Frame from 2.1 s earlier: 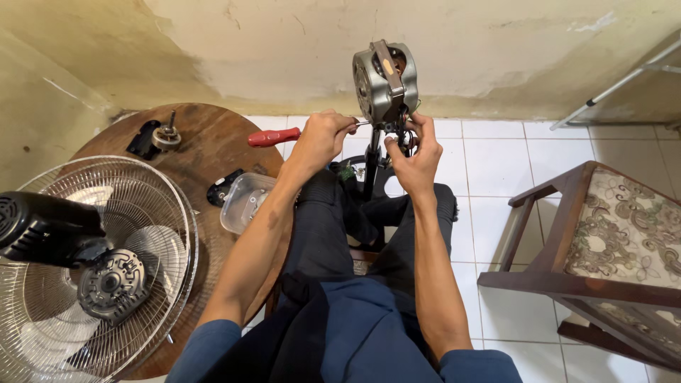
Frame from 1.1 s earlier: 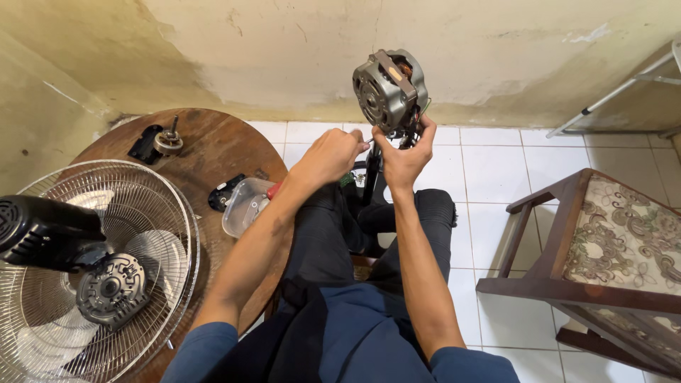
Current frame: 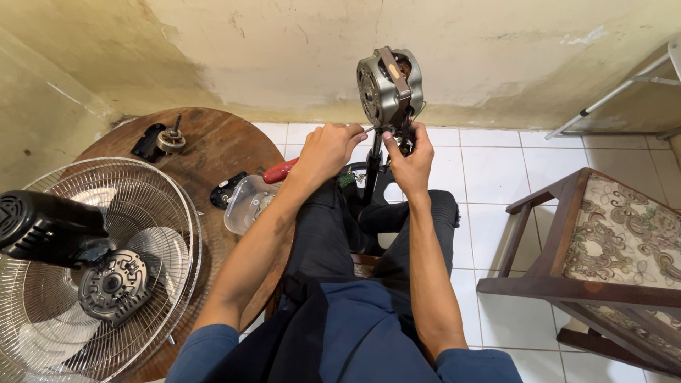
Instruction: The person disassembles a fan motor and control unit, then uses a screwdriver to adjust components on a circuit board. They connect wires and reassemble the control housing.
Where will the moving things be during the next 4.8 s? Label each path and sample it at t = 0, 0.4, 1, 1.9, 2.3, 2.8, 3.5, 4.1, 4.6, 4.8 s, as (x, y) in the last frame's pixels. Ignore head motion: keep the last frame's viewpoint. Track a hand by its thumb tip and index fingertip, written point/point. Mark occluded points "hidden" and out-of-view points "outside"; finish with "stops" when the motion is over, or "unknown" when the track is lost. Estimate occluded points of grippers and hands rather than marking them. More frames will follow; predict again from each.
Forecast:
red-handled screwdriver: (289, 168) (290, 162) (297, 166) (313, 193) (303, 198) (285, 182) (317, 201) (376, 136) (323, 165) (316, 166)
small round silver motor: hidden hidden hidden hidden hidden hidden hidden hidden (420, 145) (412, 157)
left hand: (365, 135)/(360, 134) (363, 133)/(357, 132) (366, 140)/(360, 136) (360, 151)/(371, 160) (362, 151)/(364, 152) (346, 155)/(350, 138) (373, 150)/(377, 151) (354, 163)/(368, 130) (339, 161)/(343, 150) (327, 153)/(336, 155)
right hand: (385, 133)/(396, 128) (382, 129)/(396, 131) (368, 120)/(396, 118) (373, 129)/(393, 124) (373, 138)/(392, 121) (375, 137)/(395, 116) (392, 130)/(398, 124) (391, 126)/(400, 121) (386, 168)/(417, 133) (390, 162)/(404, 145)

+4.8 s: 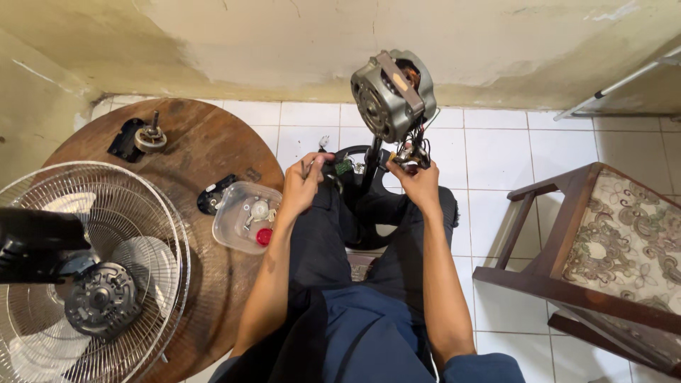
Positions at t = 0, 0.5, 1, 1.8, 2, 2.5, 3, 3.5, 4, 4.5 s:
red-handled screwdriver: (310, 170) (310, 162) (331, 156) (362, 116) (393, 112) (386, 123) (383, 118) (370, 166) (323, 103) (343, 72)
bare fan motor on stand: (393, 95) (382, 105) (385, 103) (382, 91) (379, 94) (379, 94) (379, 94) (379, 94) (383, 120) (377, 122)
small round silver motor: (411, 159) (426, 148) (447, 138) (472, 93) (460, 113) (437, 135) (429, 124) (432, 158) (424, 187) (424, 187)
black sleeved cable: hidden hidden hidden hidden hidden hidden hidden (442, 96) (416, 27) (409, 51)
left hand: (321, 157)/(331, 158) (320, 142)/(338, 156) (351, 154)/(349, 152) (403, 118)/(406, 111) (432, 110)/(427, 106) (426, 136)/(421, 107) (415, 123)/(422, 94) (416, 164)/(434, 129) (353, 82)/(364, 88) (369, 66)/(368, 55)
right hand: (387, 164)/(402, 145) (421, 151)/(425, 128) (439, 135)/(448, 113) (442, 103)/(469, 65) (431, 125)/(460, 84) (414, 144)/(433, 111) (448, 121)/(419, 147) (447, 88)/(424, 88) (419, 31)/(402, 61) (390, 56)/(391, 75)

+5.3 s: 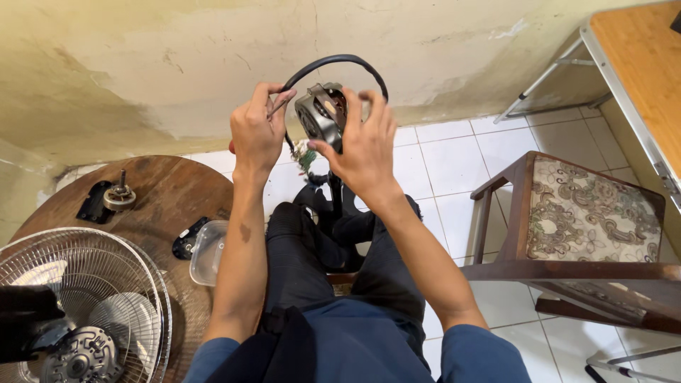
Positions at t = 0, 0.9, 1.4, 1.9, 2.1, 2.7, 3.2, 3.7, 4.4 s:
red-handled screwdriver: (270, 111) (277, 112) (270, 138) (276, 163) (258, 155) (214, 154) (230, 204) (155, 203) (186, 247)
bare fan motor on stand: (322, 115) (359, 76) stops
black sleeved cable: (330, 60) (301, 81) (298, 85) (290, 53) (270, 118) (252, 96) (317, 112) (296, 123) (302, 155)
circuit board with wires: (305, 157) (305, 157) (305, 157) (272, 150) (260, 147) (222, 139) (98, 153) (105, 171) (118, 198)
bundled black power cord: hidden (318, 205) (318, 205) (318, 205) (318, 205) (318, 205) (318, 205) (318, 205) (222, 214)
left hand: (284, 94)/(282, 89) (304, 99)/(295, 98) (298, 118)/(304, 117) (304, 153)/(308, 151) (288, 138)/(293, 135) (242, 132)/(250, 123) (238, 161)/(231, 144) (165, 171)/(174, 172) (157, 196)/(164, 198)
right hand: (311, 145)/(347, 89) (316, 146)/(317, 120) (305, 132)/(297, 122) (300, 92)/(291, 80) (291, 156)/(282, 138) (272, 105)/(269, 98) (214, 95)/(215, 91) (212, 132)/(209, 125) (243, 217)/(227, 197)

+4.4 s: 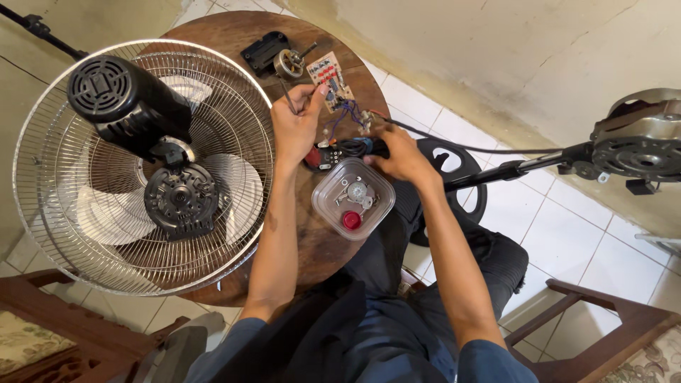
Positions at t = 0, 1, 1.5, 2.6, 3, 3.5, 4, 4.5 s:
red-handled screwdriver: (311, 153) (312, 155) (315, 153) (299, 104) (301, 114) (306, 132) (328, 100) (379, 73)
black sleeved cable: (468, 148) (468, 148) (468, 148) (485, 147) (490, 155) stops
circuit board with wires: (330, 81) (310, 91) (311, 85) (334, 79) (348, 92) (391, 76) (377, 83) (378, 88)
bundled black power cord: (360, 147) (419, 129) (377, 136) (357, 126) stops
left hand: (323, 89)/(324, 94) (311, 90)/(313, 103) (315, 89)/(317, 93) (327, 87)/(325, 90) (334, 100)/(333, 90) (335, 112)/(339, 110) (364, 93)/(360, 65) (385, 85)/(400, 57)
right hand: (365, 160)/(366, 132) (438, 139)/(425, 120) (392, 147)/(385, 129) (377, 104)/(384, 89) (350, 114)/(353, 97) (375, 99)/(381, 89) (358, 119)/(378, 74) (358, 130)/(358, 106)

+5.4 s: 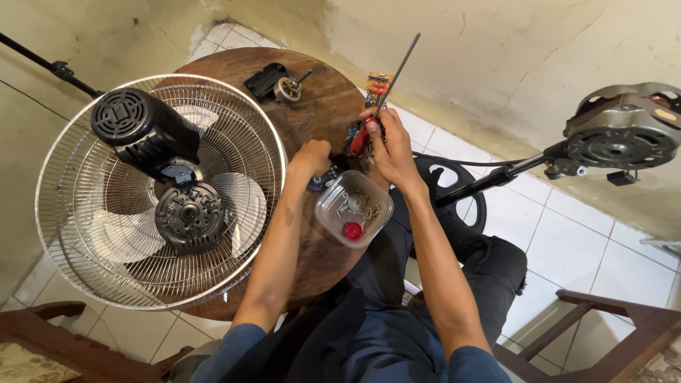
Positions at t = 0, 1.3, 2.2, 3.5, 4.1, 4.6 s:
red-handled screwdriver: (376, 115) (311, 106) (342, 92) (310, 84) stops
circuit board with wires: (378, 87) (329, 110) (327, 134) (318, 124) (332, 124) (332, 121)
black control housing with buttons: (327, 176) (316, 114) (322, 126) (313, 119) (332, 115) (332, 112)
left hand: (326, 162)/(325, 156) (321, 123)/(312, 115) (322, 135)/(317, 121) (313, 128)/(297, 111) (328, 127)/(317, 106) (329, 126)/(323, 108)
right hand: (368, 121)/(365, 116) (330, 136)/(328, 126) (359, 92)/(356, 89) (345, 133)/(349, 124) (340, 138)/(348, 135) (332, 147)/(344, 140)

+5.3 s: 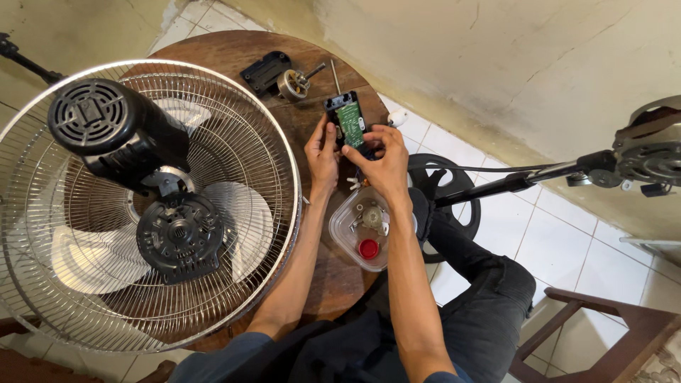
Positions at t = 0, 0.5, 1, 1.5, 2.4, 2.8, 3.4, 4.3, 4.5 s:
black control housing with buttons: (345, 115) (346, 113) (343, 115) (342, 119) (342, 118) (335, 115) (334, 115) (325, 124) (324, 123)
left hand: (330, 126)/(331, 110) (331, 127)/(331, 109) (344, 129)/(337, 111) (336, 131)/(333, 111) (344, 135)/(333, 112) (334, 131)/(323, 112) (334, 127)/(326, 117) stops
right hand: (346, 149)/(366, 138) (344, 146)/(368, 136) (346, 151)/(363, 135) (344, 151)/(361, 137) (341, 154)/(373, 123) (349, 153)/(352, 145) stops

